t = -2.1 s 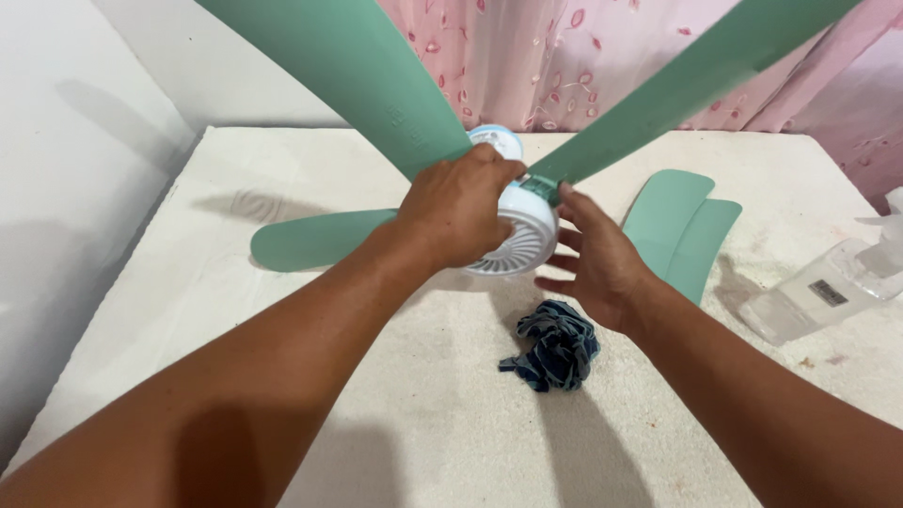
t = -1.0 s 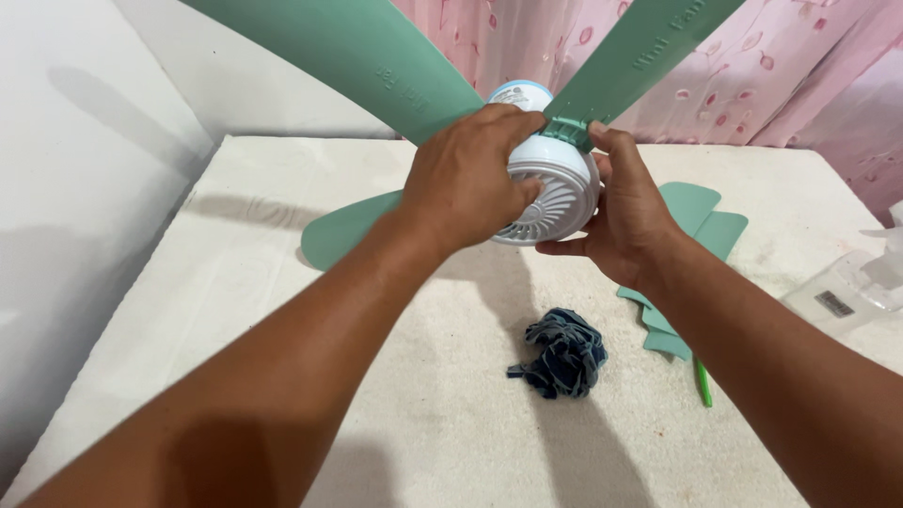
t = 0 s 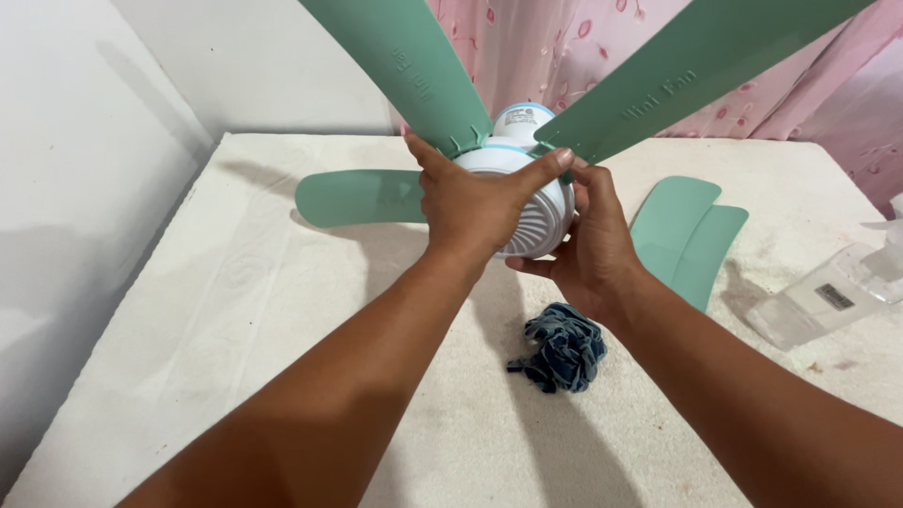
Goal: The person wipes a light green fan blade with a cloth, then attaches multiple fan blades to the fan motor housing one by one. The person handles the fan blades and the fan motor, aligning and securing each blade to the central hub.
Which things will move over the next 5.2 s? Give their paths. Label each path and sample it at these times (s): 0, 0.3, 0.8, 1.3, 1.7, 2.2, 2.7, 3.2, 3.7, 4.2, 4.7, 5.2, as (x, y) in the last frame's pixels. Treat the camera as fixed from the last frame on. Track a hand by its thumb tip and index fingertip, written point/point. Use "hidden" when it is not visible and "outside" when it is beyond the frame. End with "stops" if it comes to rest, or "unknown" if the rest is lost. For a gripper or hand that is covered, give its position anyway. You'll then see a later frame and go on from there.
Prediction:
white mini ceiling fan with green blades: (518, 195) (514, 201) (508, 201) (492, 167) (496, 182) (497, 180) (498, 189) (487, 191) (497, 184) (493, 182) (434, 178) (407, 187)
left hand: (563, 158)/(402, 142) (557, 168)/(406, 151) (543, 173)/(400, 148) (528, 118)/(408, 97) (505, 157)/(434, 127) (487, 187)/(414, 123) (443, 198)/(422, 202) (471, 184)/(462, 192) (494, 174)/(465, 192) (489, 168)/(446, 189) (394, 173)/(425, 184) (360, 179)/(392, 189)
right hand: (577, 158)/(530, 176) (569, 169)/(529, 185) (558, 179)/(524, 195) (511, 182)/(514, 164) (525, 180)/(499, 206) (545, 166)/(515, 193) (555, 147)/(518, 188) (544, 136)/(513, 196) (565, 132)/(517, 199) (556, 147)/(523, 194) (507, 231)/(507, 202) (486, 300)/(483, 247)

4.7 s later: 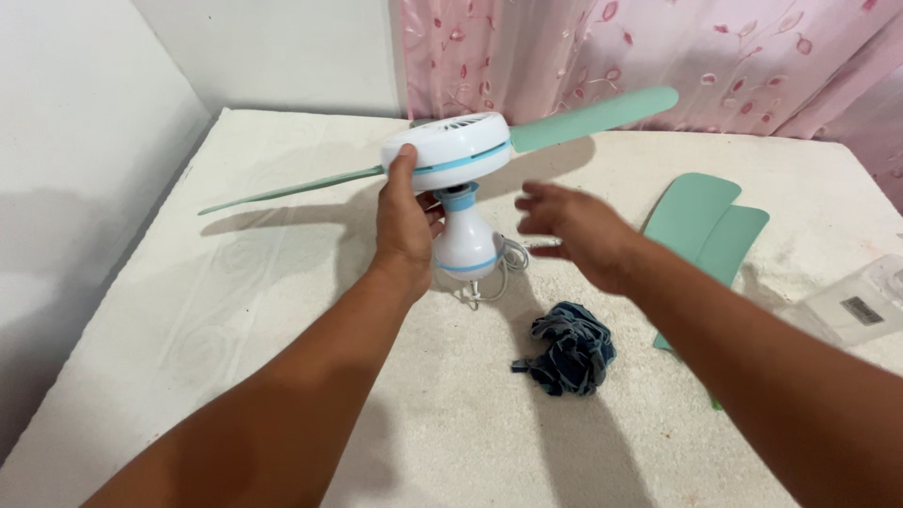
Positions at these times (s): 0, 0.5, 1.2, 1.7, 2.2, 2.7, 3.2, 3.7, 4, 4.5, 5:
white mini ceiling fan with green blades: (447, 159) (418, 167) (414, 186) (423, 188) stops
light green fan blade: (686, 220) (686, 220) (686, 220) (686, 220) (686, 220) (686, 220) (686, 220) (712, 224) (721, 224) (726, 242) (716, 205)
left hand: (404, 152)/(436, 164) (368, 157)/(401, 168) (368, 171)/(399, 180) (425, 221)/(401, 249) (558, 307)/(530, 292) (641, 327)/(621, 293) (649, 325)/(632, 280) (654, 295)/(635, 263) (663, 296)/(644, 268) (673, 281)/(639, 269) (669, 272)/(631, 268)
right hand: (522, 219)/(522, 188) (496, 291)/(494, 234) (473, 302)/(469, 239) (490, 302)/(498, 256) (594, 301)/(601, 281) (669, 317)/(685, 294) (683, 297)/(702, 284) (686, 291)/(678, 289) (694, 286)/(678, 295) (680, 288)/(661, 298) (612, 305)/(621, 288)

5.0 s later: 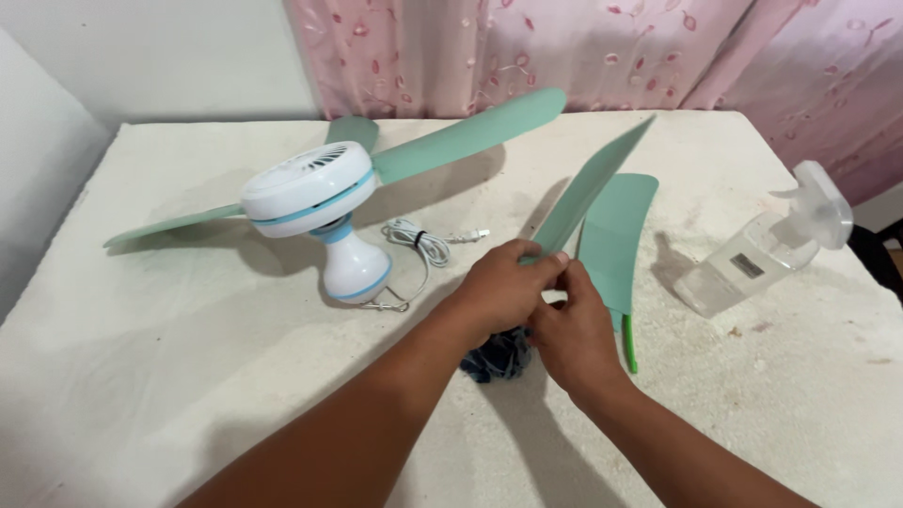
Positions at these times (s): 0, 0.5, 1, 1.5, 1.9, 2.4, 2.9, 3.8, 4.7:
white mini ceiling fan with green blades: (310, 193) (310, 193) (313, 187) (316, 191) (326, 195) (304, 150) (333, 63) (464, 17) (568, 8)
light green fan blade: (588, 188) (537, 129) (450, 128) (440, 136) (427, 149) (452, 109) (473, 64) (539, 100) (554, 123)
left hand: (567, 255)/(541, 253) (494, 229)/(467, 196) (332, 214)/(271, 157) (350, 238)/(273, 207) (364, 238)/(349, 238) (337, 213)/(323, 216) (323, 160)/(293, 139) (376, 99)/(355, 57) (449, 34)/outside
right hand: (520, 292)/(532, 273) (504, 245)/(511, 232) (437, 230)/(441, 206) (433, 240)/(438, 220) (447, 258)/(447, 235) (470, 234)/(473, 205) (491, 182)/(491, 149) (473, 108)/(521, 39) (541, 50)/(570, 62)

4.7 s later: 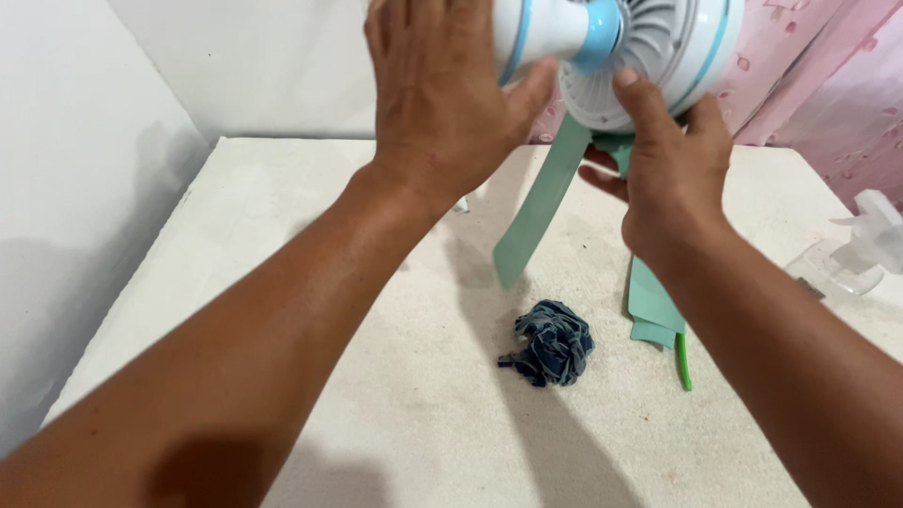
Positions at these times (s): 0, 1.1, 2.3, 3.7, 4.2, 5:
white mini ceiling fan with green blades: (649, 49) (583, 172) (497, 198) (444, 269) stops
light green fan blade: (615, 150) (557, 249) (560, 240) (565, 249) (560, 260) (557, 267)
left hand: (545, 67)/outside (551, 215)/(518, 199) (505, 177)/(482, 153) (462, 262)/(435, 243) (485, 311)/(406, 261) (484, 301)/(404, 247)
right hand: (620, 83)/(640, 95) (588, 189)/(568, 217) (589, 237)/(570, 228) (555, 291)/(562, 273) (551, 301)/(557, 286) (550, 307)/(584, 276)

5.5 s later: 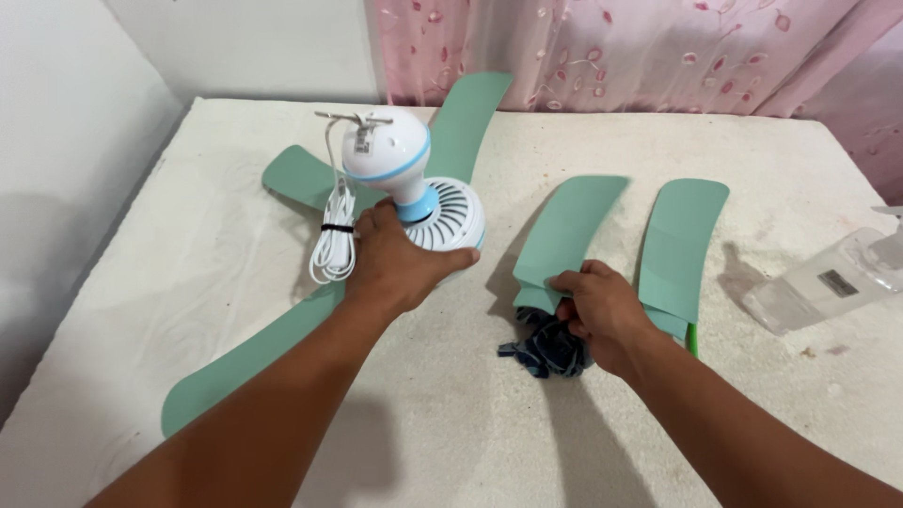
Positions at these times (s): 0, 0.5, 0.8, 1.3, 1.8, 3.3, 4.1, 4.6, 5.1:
white mini ceiling fan with green blades: (432, 219) (458, 204) (461, 198) (461, 187) (468, 179) (470, 176) (464, 169) (484, 160) (489, 160)
light green fan blade: (566, 237) (673, 155) (709, 128) (713, 83) (726, 85) (725, 101) (725, 73) (726, 51) (734, 54)
left hand: (475, 260)/(390, 203) (505, 246)/(412, 191) (511, 238)/(415, 187) (513, 224)/(414, 181) (520, 218)/(418, 176) (516, 218)/(419, 163) (505, 196)/(436, 151) (529, 184)/(471, 149) (532, 185)/(439, 142)
right hand: (556, 279)/(553, 277) (573, 200)/(576, 195) (569, 189)/(573, 182) (563, 166)/(554, 164) (564, 161)/(558, 165) (548, 169)/(542, 184) (563, 148)/(514, 169) (567, 115)/(470, 141) (571, 115)/(482, 134)

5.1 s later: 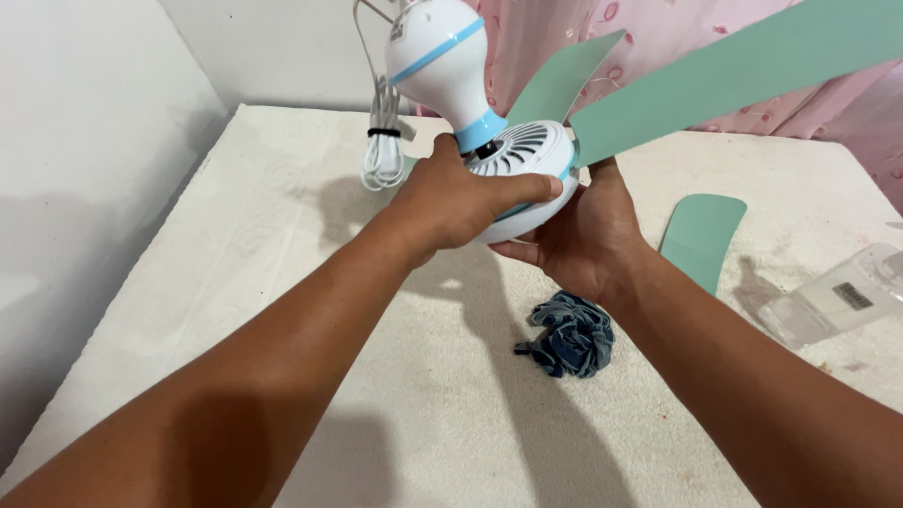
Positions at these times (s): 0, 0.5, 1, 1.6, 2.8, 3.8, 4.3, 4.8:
white mini ceiling fan with green blades: (512, 169) (511, 165) (496, 173) (496, 221) (505, 253) (514, 272) (508, 268) (484, 241)
light green fan blade: (748, 73) (742, 72) (732, 127) (709, 168) (676, 208) (655, 227) (642, 221) (564, 164)
crumpled dark blue cloth: (570, 336) (570, 336) (570, 336) (570, 336) (570, 336) (570, 336) (564, 329) (582, 305)
left hand: (553, 192)/(465, 153) (559, 194)/(462, 151) (541, 214)/(444, 149) (510, 277)/(466, 224) (381, 265)/(368, 252) (521, 262)/(505, 225) (518, 249)/(503, 219) (493, 211)/(463, 197)
right hand: (591, 128)/(505, 146) (585, 134)/(510, 146) (548, 185)/(517, 204) (521, 224)/(520, 242) (540, 254)/(528, 275) (533, 288)/(533, 297) (571, 362)/(585, 313) (597, 321)/(600, 297)

